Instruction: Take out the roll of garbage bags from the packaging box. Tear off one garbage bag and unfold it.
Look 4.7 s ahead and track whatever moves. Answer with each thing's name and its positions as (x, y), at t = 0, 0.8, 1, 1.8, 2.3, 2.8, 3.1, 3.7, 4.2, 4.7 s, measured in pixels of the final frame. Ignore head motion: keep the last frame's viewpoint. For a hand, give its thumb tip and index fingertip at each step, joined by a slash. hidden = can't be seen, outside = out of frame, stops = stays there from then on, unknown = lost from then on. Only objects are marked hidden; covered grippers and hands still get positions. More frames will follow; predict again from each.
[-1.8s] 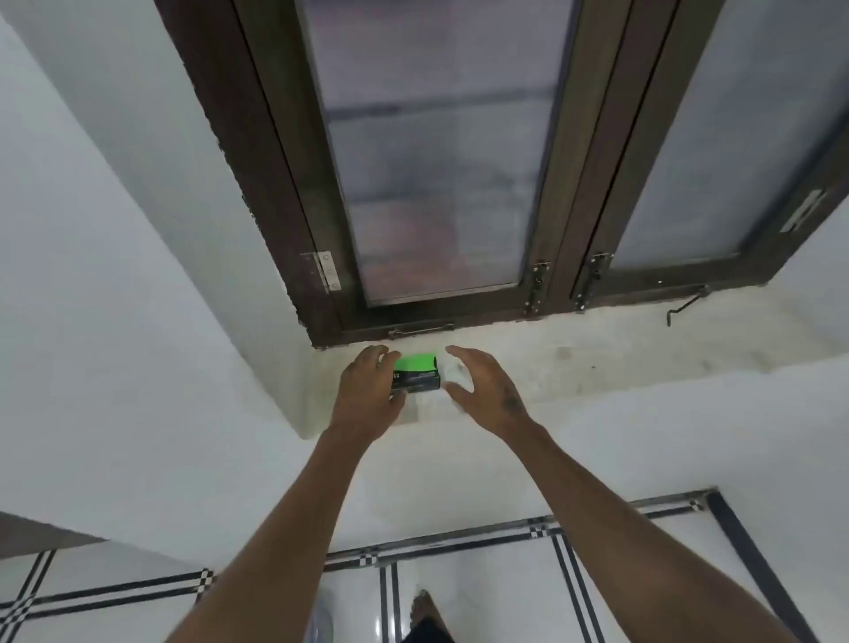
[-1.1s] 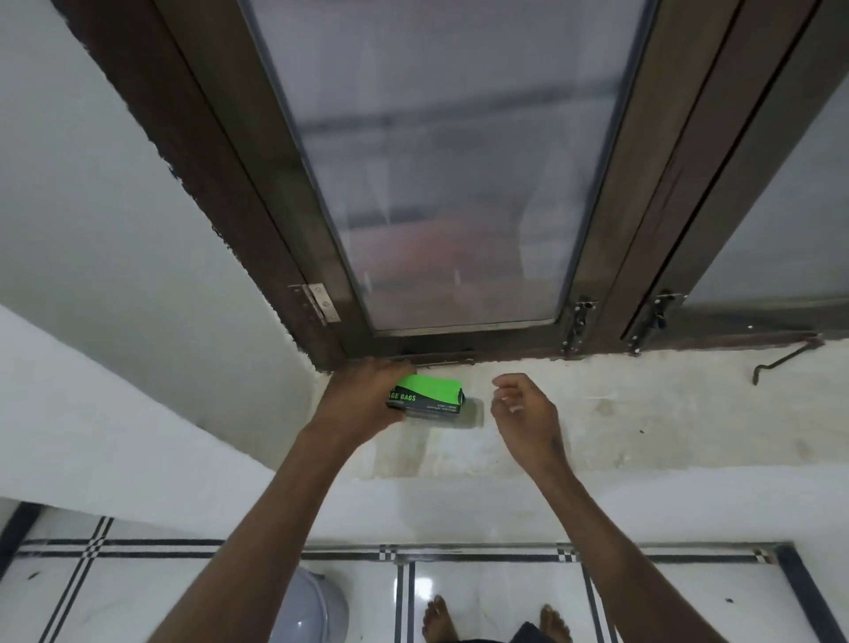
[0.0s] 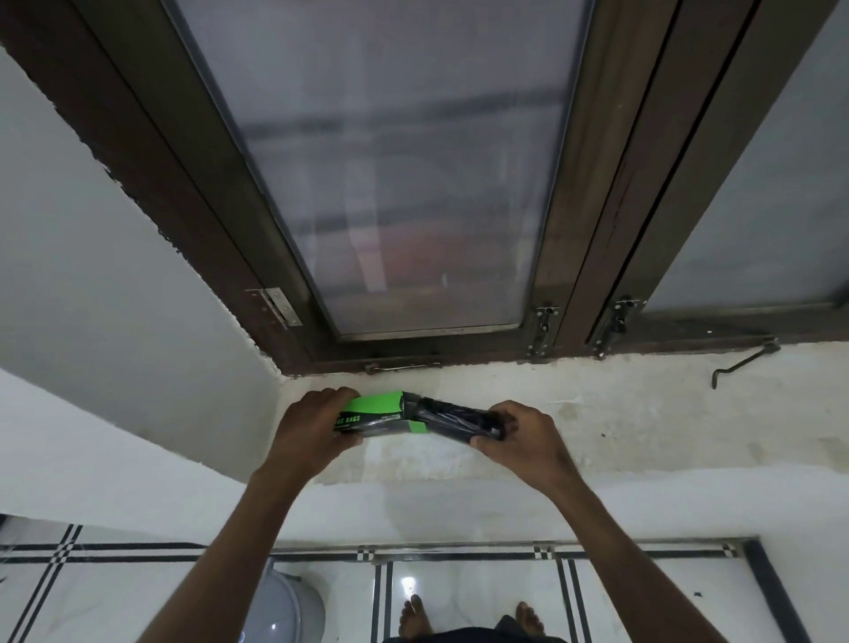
roll of black garbage bags: (455, 419) (509, 402) (520, 409) (491, 420) (493, 432) (508, 432) (501, 436) (508, 431) (518, 433) (524, 429)
single black garbage bag: hidden hidden hidden (612, 404) (628, 425) (667, 429) (678, 425) (710, 415) (713, 426) (717, 426)
left hand: (363, 439)/(359, 399) (503, 389)/(511, 394) (510, 396)/(522, 398) (521, 396)/(507, 399) (523, 401)/(515, 409) (536, 402)/(533, 409) (521, 395)/(524, 412) (531, 400)/(531, 410) (541, 404)/(539, 409) (545, 407)/(543, 399)
right hand: (476, 442)/(484, 423) (522, 432)/(533, 415) (533, 419)/(536, 411) (708, 384)/(703, 374) (748, 392)/(791, 369) (563, 407)/(582, 416) (600, 396)/(617, 400) (567, 400)/(565, 367) (549, 412)/(551, 412) (580, 401)/(578, 410)

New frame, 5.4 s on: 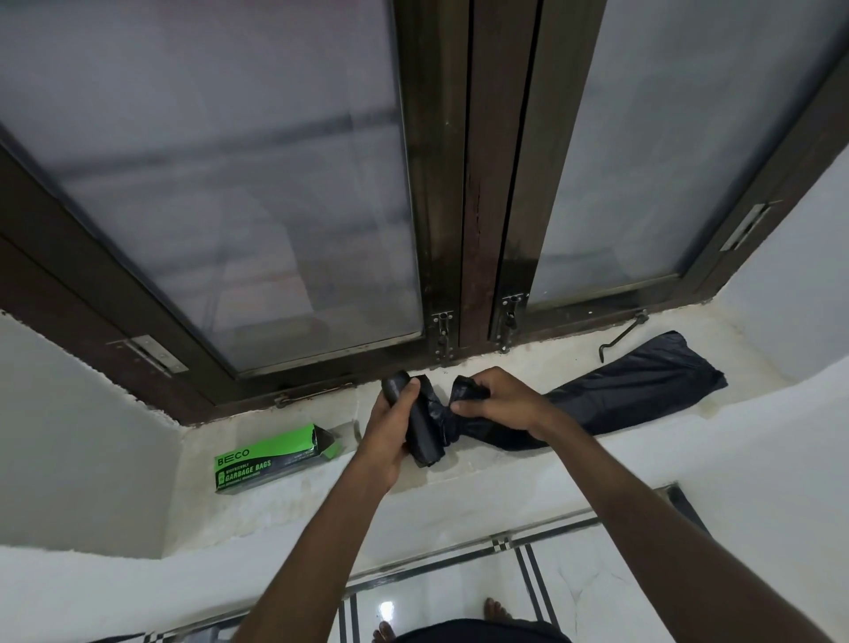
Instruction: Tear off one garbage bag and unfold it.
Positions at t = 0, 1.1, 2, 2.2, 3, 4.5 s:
roll of black garbage bags: (415, 419) (420, 423) (423, 421) (422, 420) (400, 421) (384, 398)
single black garbage bag: (597, 399) (588, 405) (588, 406) (589, 405) (600, 398) (573, 396)
left hand: (418, 381)/(417, 380) (426, 387)/(426, 391) (429, 387)/(427, 388) (429, 385)/(427, 387) (397, 376)/(412, 390) (372, 381)/(373, 367)
right hand: (452, 407)/(461, 412) (452, 401)/(461, 406) (457, 398)/(463, 405) (459, 394)/(463, 405) (453, 397)/(470, 376) (403, 415)/(411, 370)

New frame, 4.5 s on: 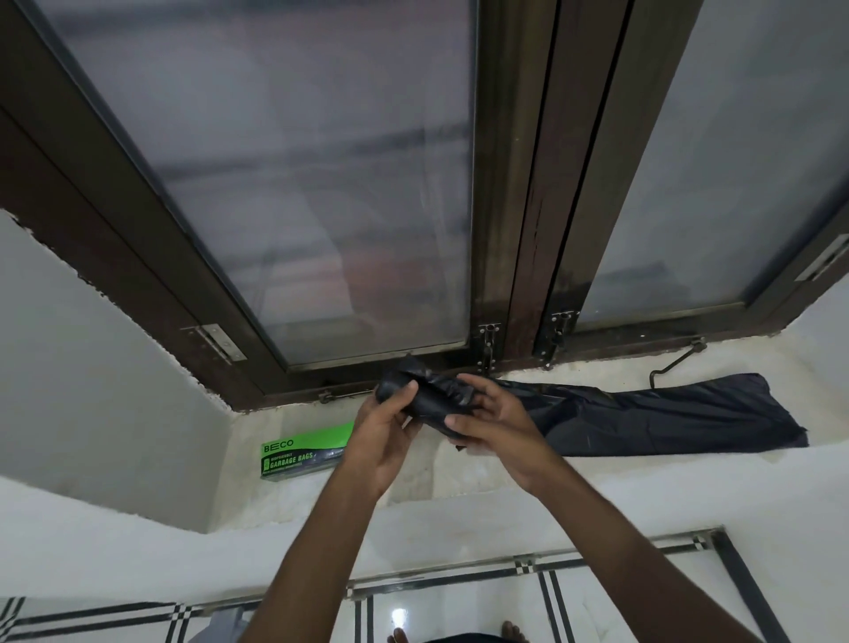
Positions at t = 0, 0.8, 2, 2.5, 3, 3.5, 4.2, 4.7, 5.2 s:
roll of black garbage bags: (427, 403) (425, 412) (405, 430) (370, 447) hidden hidden hidden hidden hidden
left hand: (418, 386)/(418, 372) (383, 429)/(374, 426) (372, 463)/(355, 422) (369, 485)/(361, 422) (358, 472)/(362, 427) (365, 461)/(362, 440) (367, 481)/(353, 436) stops
right hand: (444, 422)/(455, 378) (446, 420)/(446, 408) (419, 436)/(418, 427) (387, 449)/(384, 438) (395, 463)/(383, 415) (387, 450)/(379, 433) (370, 454)/(362, 431) (362, 456)/(363, 419) (362, 453)/(359, 434)

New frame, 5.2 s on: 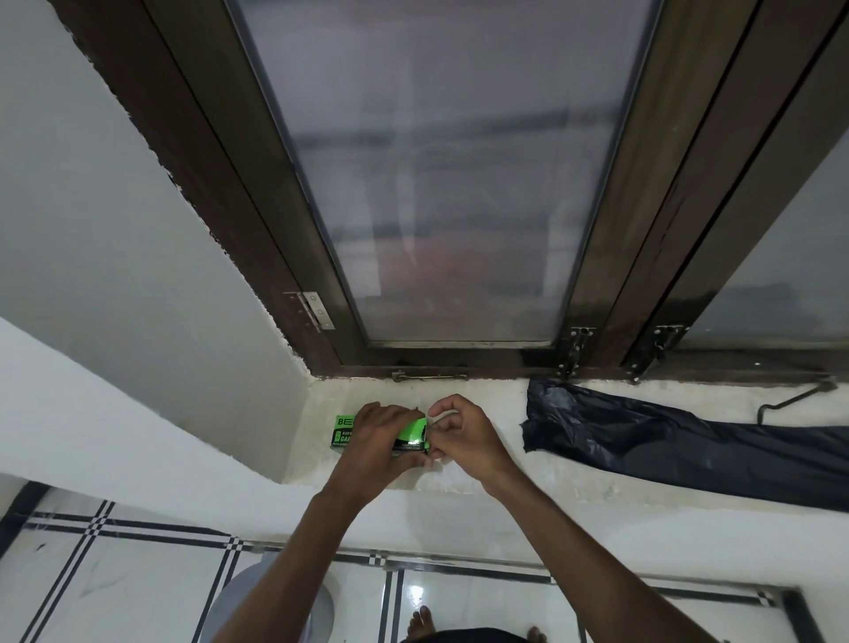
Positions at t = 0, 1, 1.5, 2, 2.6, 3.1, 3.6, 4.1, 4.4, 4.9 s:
green and black garbage bag box: (381, 434) (377, 432) (360, 430) stops
single black garbage bag: (692, 448) (692, 448) (692, 448) (719, 450) outside outside hidden hidden hidden hidden
left hand: (431, 464)/(423, 420) (431, 457)/(412, 396) (461, 436)/(450, 394) (719, 472)/(726, 475) outside/(821, 574) outside outside outside outside outside
right hand: (433, 437)/(432, 417) (441, 438)/(426, 404) (591, 420)/(576, 410) outside (797, 602)/outside outside outside outside outside outside

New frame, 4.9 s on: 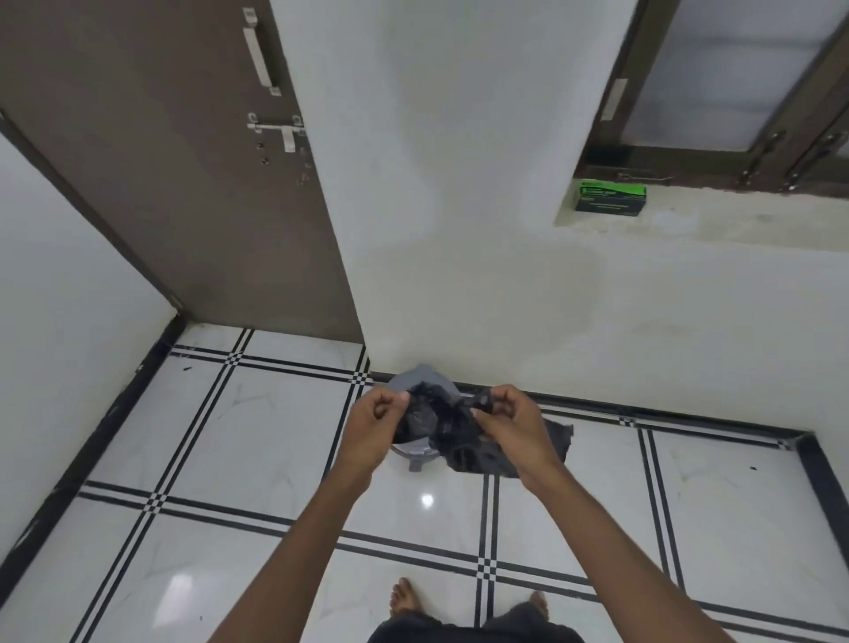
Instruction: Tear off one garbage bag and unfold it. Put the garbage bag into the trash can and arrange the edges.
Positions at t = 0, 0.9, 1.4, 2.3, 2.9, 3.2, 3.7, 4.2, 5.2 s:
single black garbage bag: (471, 435) (451, 310) (437, 293) (432, 305) (414, 324) (416, 292) (425, 356) (388, 322) (339, 340)
left hand: (406, 394)/(408, 410) (381, 352)/(384, 344) (386, 294)/(386, 287) (368, 296)/(352, 308) (302, 317)/(312, 305) (307, 284)/(321, 279) (328, 398)/(319, 416) (286, 334)/(294, 321) (267, 371)/(279, 368)
right hand: (473, 414)/(478, 405) (539, 323)/(515, 319) (507, 300)/(514, 315) (532, 311)/(522, 309) (511, 365)/(495, 348) (522, 308)/(516, 296) (516, 382)/(510, 386) (492, 323)/(496, 302) (458, 367)/(450, 366)

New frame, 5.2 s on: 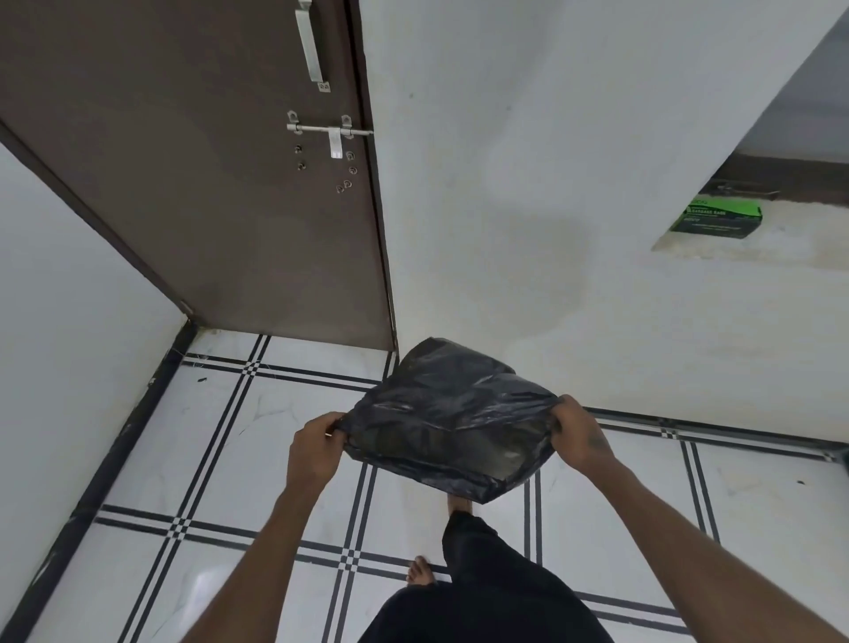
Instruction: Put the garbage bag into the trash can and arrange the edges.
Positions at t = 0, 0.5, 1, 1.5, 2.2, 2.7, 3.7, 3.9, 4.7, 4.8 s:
single black garbage bag: (448, 419) (446, 343) (465, 435) (475, 435) (452, 439) (469, 443) (472, 419) (469, 414) (463, 421) (464, 421)
left hand: (336, 432)/(349, 427) (347, 393)/(355, 380) (369, 437)/(386, 439) (401, 430)/(410, 434) (417, 433)/(429, 432) (432, 430)/(444, 427) (425, 402)/(437, 396) (418, 402)/(429, 387) (423, 415)/(427, 403) (420, 422)/(423, 408)
right hand: (558, 424)/(544, 420) (553, 390)/(545, 381) (550, 467)/(545, 470) (563, 457)/(560, 458) (499, 471)/(495, 471) (514, 465)/(514, 462) (517, 418)/(508, 408) (512, 408)/(507, 402) (512, 438)/(503, 430) (508, 445)/(502, 425)

